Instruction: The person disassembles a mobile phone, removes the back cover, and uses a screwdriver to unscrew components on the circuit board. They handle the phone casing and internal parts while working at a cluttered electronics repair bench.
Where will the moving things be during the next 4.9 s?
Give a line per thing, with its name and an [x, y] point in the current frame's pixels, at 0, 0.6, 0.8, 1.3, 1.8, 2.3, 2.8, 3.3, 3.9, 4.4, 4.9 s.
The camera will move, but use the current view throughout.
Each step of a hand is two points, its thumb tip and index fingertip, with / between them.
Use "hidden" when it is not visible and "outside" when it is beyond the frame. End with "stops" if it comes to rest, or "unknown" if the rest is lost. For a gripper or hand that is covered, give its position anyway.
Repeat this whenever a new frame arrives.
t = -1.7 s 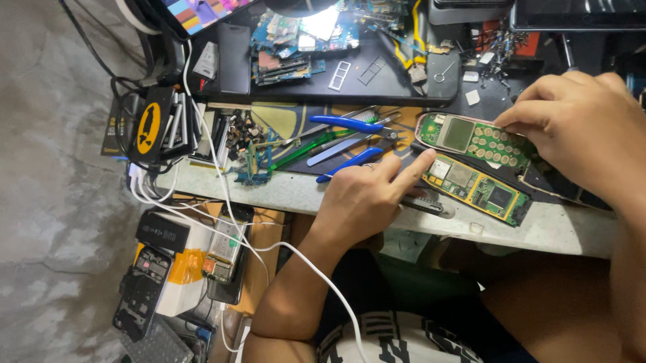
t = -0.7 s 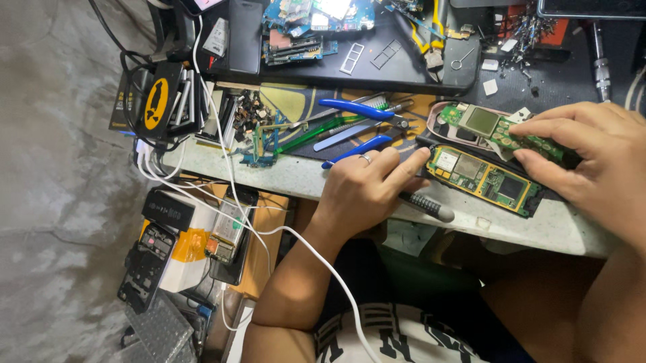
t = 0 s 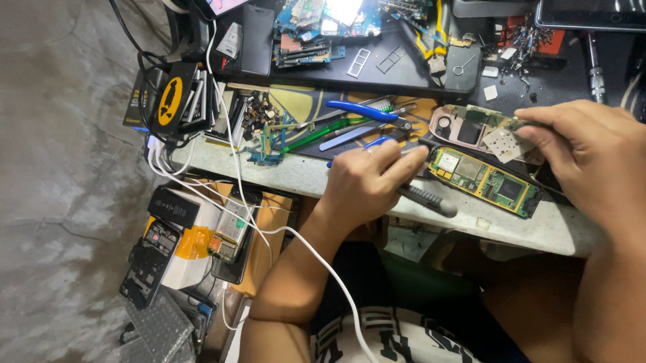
green keypad circuit board: [505, 123] [525, 137] [530, 144] [526, 143] [532, 144] [540, 147] [543, 139] [533, 145] [523, 147] [526, 143] [523, 137]
black and grey screwdriver: [419, 197] [485, 173] [481, 181] [477, 178] [461, 165] [467, 167] [465, 156] [462, 155] [457, 157] [442, 139] [416, 135]
small phone LCD screen: [476, 116] [505, 134] [502, 142] hidden hidden hidden [511, 133] [508, 138] [477, 125] [481, 106] [455, 86]
white keypad dome sheet: [507, 142] [498, 136] [496, 128] [503, 121] stops
left hand: [419, 166]/[428, 149] [477, 126]/[491, 107] [479, 134]/[488, 116] [485, 142]/[489, 130] [464, 138]/[491, 114] [473, 137]/[484, 120] [456, 144]/[490, 120] [473, 149]/[499, 126] [466, 132]/[480, 110] [463, 108]/[463, 97] [437, 93]/[434, 81]
right hand: [523, 128]/[526, 117] [538, 133]/[536, 132] [521, 150]/[530, 144] [529, 148]/[540, 152] [533, 146]/[546, 143] [535, 150]/[547, 148] [541, 146]/[549, 153] [538, 155]/[532, 153] [528, 165]/[520, 160] [526, 169]/[535, 155] [522, 157]/[549, 139]

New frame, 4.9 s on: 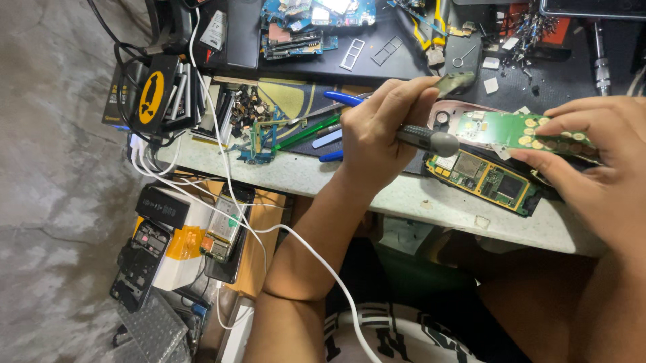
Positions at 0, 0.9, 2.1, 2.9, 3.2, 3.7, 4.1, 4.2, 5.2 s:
green keypad circuit board: [523, 133] [489, 126] [485, 119] stops
black phone body with gold-edged mainboard: [483, 178] [483, 178] [483, 178] [466, 173] [467, 174] [470, 173] stops
black and grey screwdriver: [414, 136] [430, 155] [359, 126] [357, 183] [367, 194] [371, 205] [365, 202] [364, 202] [357, 185]
small phone LCD screen: [455, 83] [464, 95] hidden hidden hidden hidden hidden hidden hidden
left hand: [435, 91]/[432, 78] [450, 108]/[448, 88] [404, 143]/[400, 120] [397, 167]/[384, 156] [403, 174]/[393, 172] [406, 177]/[397, 174] [403, 176]/[396, 172] [402, 177]/[394, 172] [400, 184]/[388, 173]
right hand: [522, 154]/[550, 136] [542, 135]/[549, 129] [534, 185]/[563, 168] [485, 202]/[493, 163] [483, 200]/[491, 162] [525, 185]/[542, 157] unknown

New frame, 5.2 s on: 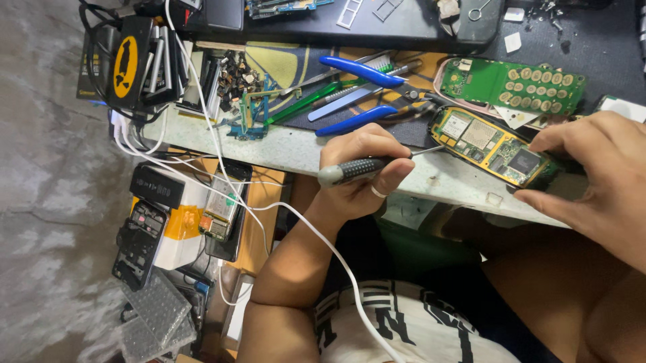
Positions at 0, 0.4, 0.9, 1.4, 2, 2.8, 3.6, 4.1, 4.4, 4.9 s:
black and grey screwdriver: [365, 166] [371, 153] [388, 133] [386, 175] [392, 156] [384, 222] [414, 204] [380, 190] [408, 198] [422, 189]
left hand: [414, 165]/[401, 153] [420, 157]/[409, 149] [434, 134]/[417, 130] [435, 168]/[418, 153] [434, 154]/[417, 142] [420, 204]/[414, 187] [416, 204]/[428, 185] [417, 200]/[384, 174] [451, 209]/[418, 182] [466, 201]/[434, 174]
right hand: [524, 192]/[540, 145] [526, 193]/[529, 131] [526, 197]/[527, 132] [526, 194]/[525, 129] [502, 177]/[519, 129] [501, 179]/[522, 130] [496, 180]/[515, 133] [505, 170]/[521, 113] [531, 178]/[524, 101] [530, 174]/[522, 109]

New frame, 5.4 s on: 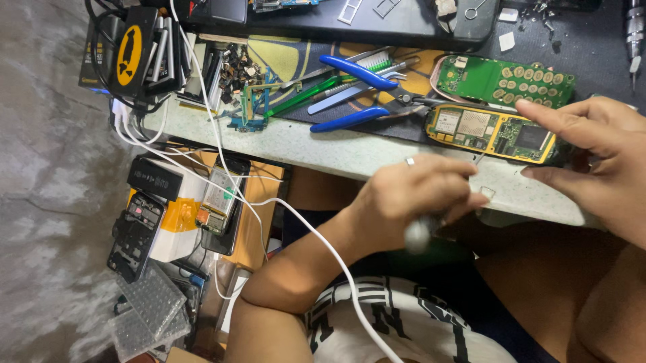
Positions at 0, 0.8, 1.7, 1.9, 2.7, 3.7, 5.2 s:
black phone body with gold-edged mainboard: [494, 134] [500, 132] [484, 136] [482, 134] [484, 140] [478, 135] [503, 126]
black and grey screwdriver: [434, 215] [443, 229] [434, 215] [422, 206] [411, 173] [380, 186] [405, 211]
left hand: [477, 203]/[462, 190] [474, 221]/[453, 216] [474, 205]/[463, 189] [467, 195]/[454, 180] [470, 177]/[454, 164] [426, 169]/[405, 161] [459, 194]/[458, 173]
right hand: [531, 176]/[521, 108] [529, 178]/[531, 108] [491, 167]/[510, 123] [492, 163]/[507, 124] [503, 167]/[513, 134] [497, 165]/[506, 134] [512, 119]/[535, 70]

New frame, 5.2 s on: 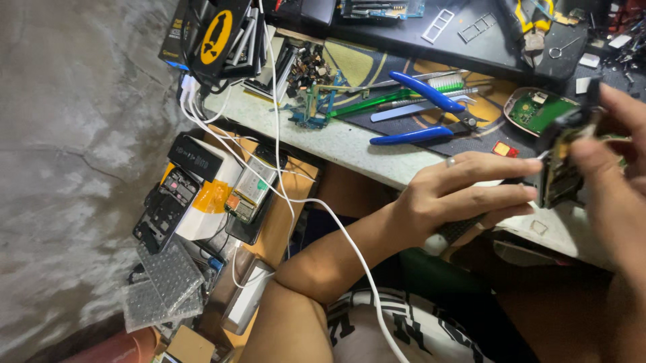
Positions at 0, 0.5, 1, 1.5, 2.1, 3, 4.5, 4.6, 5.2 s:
black phone body with gold-edged mainboard: [567, 153] [606, 136] [621, 138] outside [643, 142] outside outside outside outside
black and grey screwdriver: [466, 221] [495, 144] [534, 140] [614, 135] [621, 127] [627, 127] [604, 139] [605, 137] [595, 152]
left hand: [526, 212]/[538, 191] [515, 160]/[486, 128] [493, 158]/[526, 141] [579, 141]/[585, 118] [628, 128]/[581, 128] [632, 122]/[583, 114] [608, 145]/[559, 154] [604, 148]/[556, 155] [598, 161]/[550, 166]
right hand: [580, 148]/[611, 103] outside/[629, 125] [645, 141]/[600, 113] outside/[639, 137] outside/[639, 128] outside [621, 151]/outside [642, 153]/outside outside

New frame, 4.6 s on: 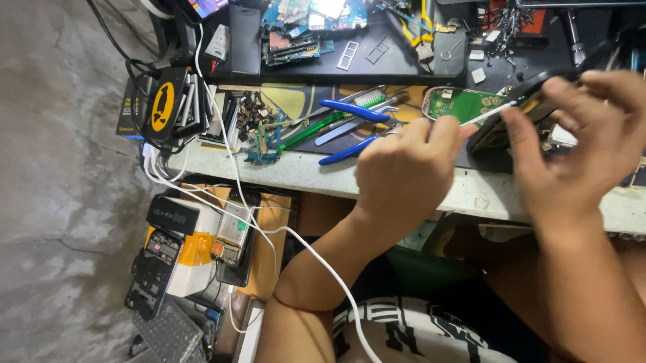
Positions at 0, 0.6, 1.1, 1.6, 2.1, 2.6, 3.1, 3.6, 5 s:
black phone body with gold-edged mainboard: [530, 106] [552, 107] [537, 109] [534, 114] [523, 116] [522, 109] [532, 107] [476, 145] [437, 149]
black and grey screwdriver: [469, 123] [473, 136] [364, 164] [474, 135] [475, 135] [468, 136] [355, 162] [352, 118] [298, 90]
left hand: [472, 132]/[442, 145] [477, 142]/[446, 155] [464, 141]/[442, 148] [473, 137]/[436, 139] [472, 138]/[434, 138] [466, 138]/[432, 143] [456, 142]/[426, 156] [406, 139]/[395, 144] [354, 121]/[348, 130]
right hand: [517, 128]/[561, 97] [558, 125]/[595, 94] [524, 131]/[565, 103] [515, 139]/[567, 111] [511, 134]/[551, 105] [507, 134]/[547, 103] [534, 127]/[574, 92] [493, 157]/[519, 140] [439, 168]/[445, 136]

